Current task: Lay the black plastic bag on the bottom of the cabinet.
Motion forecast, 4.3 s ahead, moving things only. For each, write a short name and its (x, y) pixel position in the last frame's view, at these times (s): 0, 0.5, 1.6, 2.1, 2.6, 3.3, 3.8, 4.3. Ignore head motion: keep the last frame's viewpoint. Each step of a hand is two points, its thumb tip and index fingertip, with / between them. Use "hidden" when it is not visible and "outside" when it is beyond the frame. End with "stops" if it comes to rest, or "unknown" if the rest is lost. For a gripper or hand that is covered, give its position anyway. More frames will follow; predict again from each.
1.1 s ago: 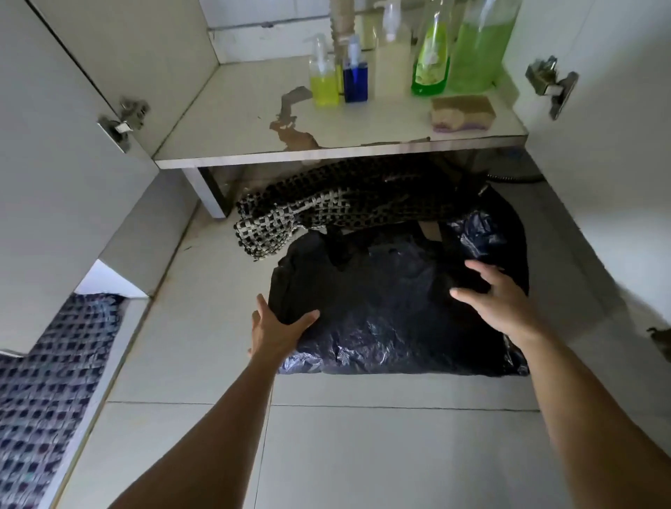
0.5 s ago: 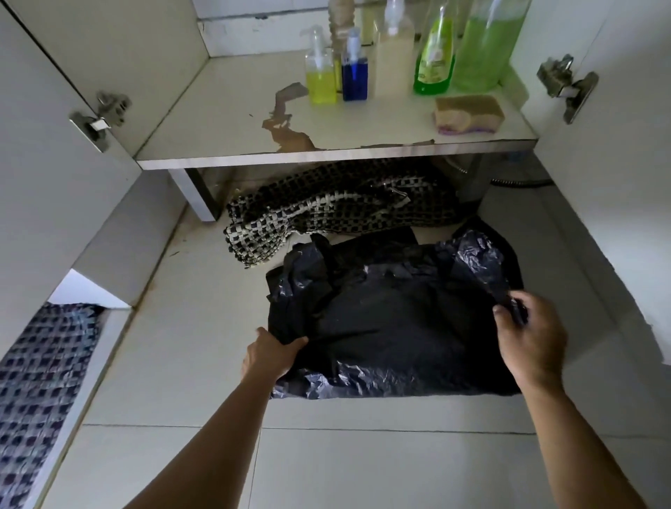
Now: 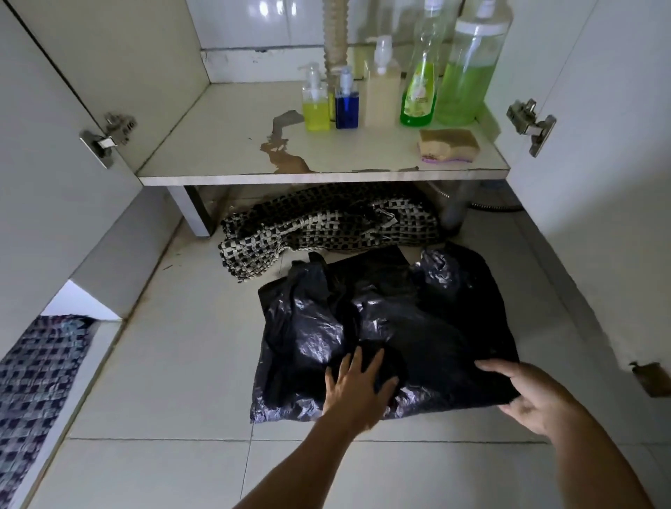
black plastic bag: (383, 336) (350, 341) (345, 374) (320, 315) (201, 147) (158, 27) (201, 88) (194, 87)
left hand: (393, 377)/(379, 346) (383, 413)/(380, 424) (348, 433)/(326, 428) (305, 364)/(314, 362) (173, 177)/(205, 197) (146, 70)/(151, 83) (193, 131)/(189, 147) (177, 135)/(169, 111)
right hand: (472, 366)/(473, 361) (361, 364)/(371, 360) (406, 408)/(421, 402) (366, 340)/(367, 342) (250, 142)/(273, 169) (218, 78)/(228, 71) (242, 116)/(256, 111) (213, 128)/(240, 117)

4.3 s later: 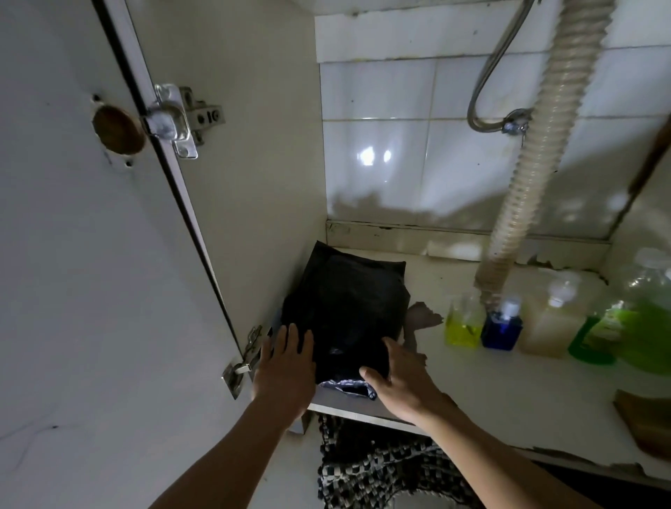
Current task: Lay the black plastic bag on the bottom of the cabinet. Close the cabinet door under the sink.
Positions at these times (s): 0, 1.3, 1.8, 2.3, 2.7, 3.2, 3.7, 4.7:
light wood cabinet door: (94, 294) (94, 294) (136, 366) (295, 293) (347, 276) (353, 254) (352, 270) (386, 306)

